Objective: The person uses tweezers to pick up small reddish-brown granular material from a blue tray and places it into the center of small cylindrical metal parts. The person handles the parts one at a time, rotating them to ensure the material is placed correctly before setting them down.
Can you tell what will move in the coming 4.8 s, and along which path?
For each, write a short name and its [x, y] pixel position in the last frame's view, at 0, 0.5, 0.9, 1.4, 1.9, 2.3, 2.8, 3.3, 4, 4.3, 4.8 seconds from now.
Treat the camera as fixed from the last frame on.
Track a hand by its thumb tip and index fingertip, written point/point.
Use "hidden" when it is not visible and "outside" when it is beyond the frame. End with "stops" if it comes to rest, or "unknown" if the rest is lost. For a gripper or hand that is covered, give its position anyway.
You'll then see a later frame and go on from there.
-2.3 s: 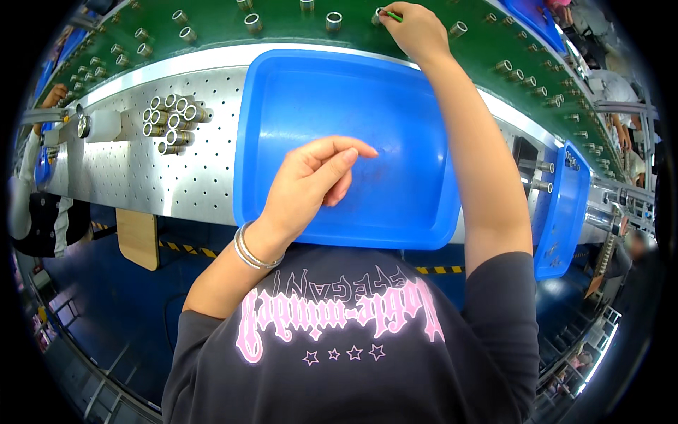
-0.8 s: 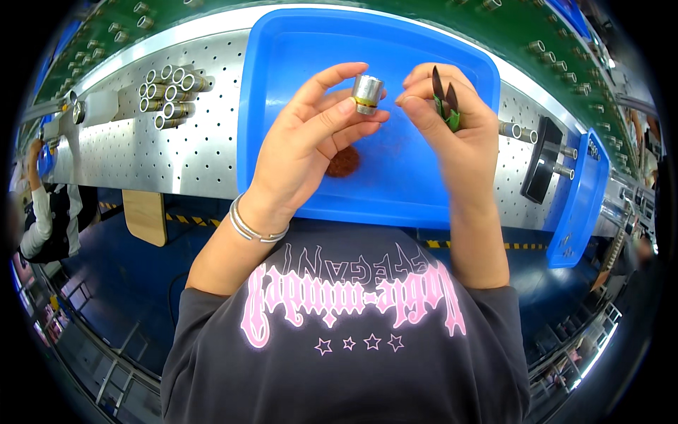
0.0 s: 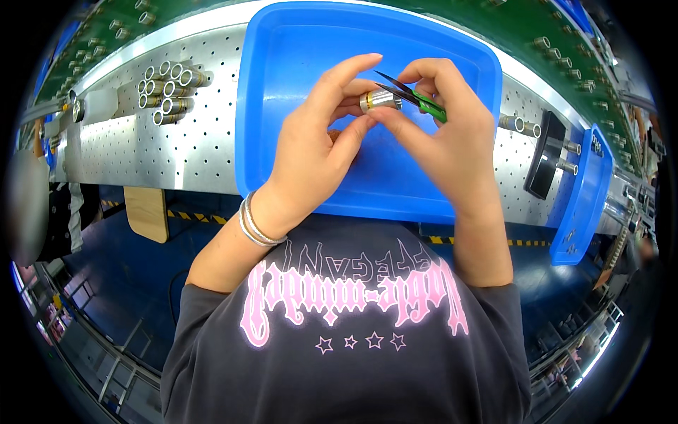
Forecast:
green-handled snips: [415, 99] [452, 102] [477, 99] [483, 111] [484, 112] [445, 63] [414, 105] [419, 105] [427, 106] [434, 112] [447, 128]
metal cylinder with yellow band: [380, 102] [389, 111] [388, 109] [380, 95] [381, 97] [369, 87] [363, 81] [363, 85] [368, 91] [367, 90] [375, 101]
left hand: [372, 116]/[374, 58] [373, 124]/[377, 69] [376, 121]/[382, 79] [369, 105]/[374, 70] [373, 111]/[378, 72] [364, 102]/[365, 66] [357, 96]/[356, 59] [359, 101]/[356, 61] [348, 89]/[364, 65] [364, 105]/[366, 69] [369, 117]/[383, 77]
right hand: [387, 104]/[402, 86] [416, 100]/[413, 84] [437, 87]/[435, 85] [436, 93]/[437, 91] [435, 91]/[434, 89] [429, 79]/[426, 54] [396, 103]/[401, 93] [396, 105]/[401, 95] [403, 100]/[411, 92] [401, 104]/[410, 92] [412, 116]/[418, 102]

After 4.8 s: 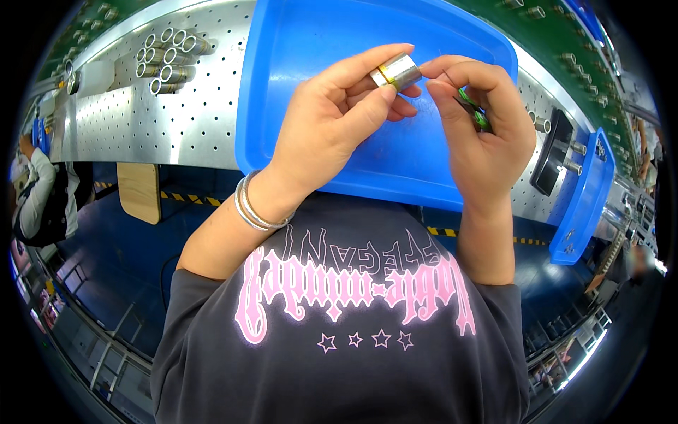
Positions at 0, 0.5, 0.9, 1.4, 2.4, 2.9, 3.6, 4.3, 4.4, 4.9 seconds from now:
green-handled snips: [470, 107] [452, 90] [438, 89] [441, 91] outside [436, 54] [482, 84] [459, 82] [471, 89] [486, 90]
metal cylinder with yellow band: [396, 73] [378, 54] [382, 58] hidden hidden hidden hidden hidden hidden hidden
metal cylinder with yellow band: hidden hidden hidden hidden outside [385, 57] [393, 65] [399, 90] [394, 83] [397, 79]
left hand: [390, 88]/[404, 51] [380, 74]/[379, 35] [386, 81]/[380, 33] unknown
right hand: [434, 92]/[443, 77] [429, 91]/[439, 67] [419, 87]/[420, 74] [421, 87]/[425, 79] outside [408, 56]/[407, 48] [444, 83]/[436, 80] [438, 83]/[444, 77] [442, 85]/[453, 80] [440, 78]/[446, 78]

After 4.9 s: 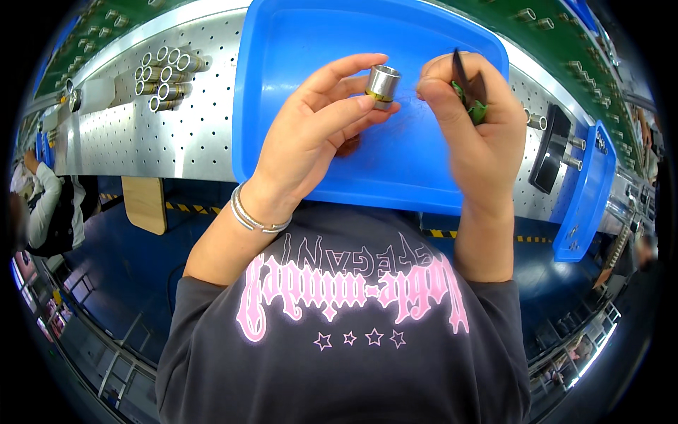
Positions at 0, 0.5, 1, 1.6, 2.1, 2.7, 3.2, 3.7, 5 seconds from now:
green-handled snips: [468, 91] [479, 77] [422, 94] [424, 94] [428, 95] [439, 95] [448, 104] [454, 90] [427, 89]
metal cylinder with yellow band: [381, 87] [386, 93] [368, 69] [373, 71] [371, 75] [374, 77] [379, 87] [365, 68] [361, 66]
left hand: [369, 95]/[378, 58] [376, 105]/[381, 67] [361, 81]/[362, 47] [371, 87]/[367, 48] [360, 82]/[371, 58] [375, 97]/[373, 56] [377, 100]/[386, 65] [367, 85]/[368, 48] [345, 69]/[365, 57]
right hand: [420, 84]/[427, 83] [437, 72]/[432, 60] [404, 95]/[411, 83] [408, 92]/[412, 85] [399, 97]/[406, 87] [407, 92]/[412, 77] [412, 92]/[420, 81] [431, 87]/[438, 64] [415, 91]/[418, 76]

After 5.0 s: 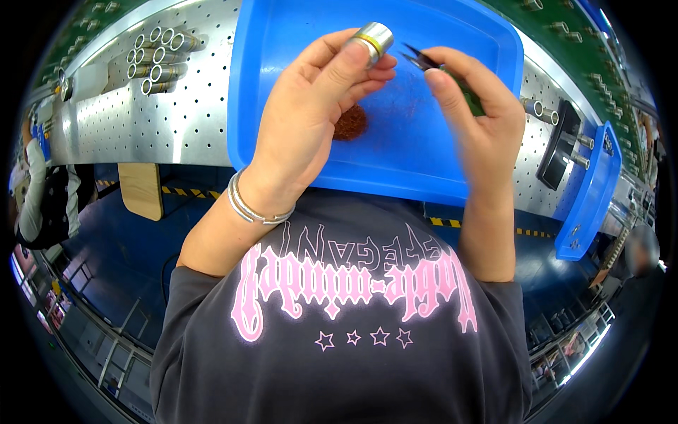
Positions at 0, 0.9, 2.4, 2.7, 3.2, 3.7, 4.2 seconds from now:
green-handled snips: [443, 73] [436, 81] [478, 9] [519, 58] [481, 84] [471, 93] [459, 71]
metal cylinder with yellow band: hidden hidden outside [405, 2] [393, 30] [402, 40] [411, 52]
left hand: [355, 45]/[375, 35] [384, 74]/[379, 25] [430, 9]/outside [413, 28]/outside [399, 63]/outside [402, 69]/[393, 1] [400, 72]/[420, 9]
right hand: [430, 74]/[433, 58] [425, 81]/[425, 69] outside [457, 40]/[458, 37] [424, 77]/[430, 63] [421, 80]/[426, 66] [425, 61]/[437, 50]

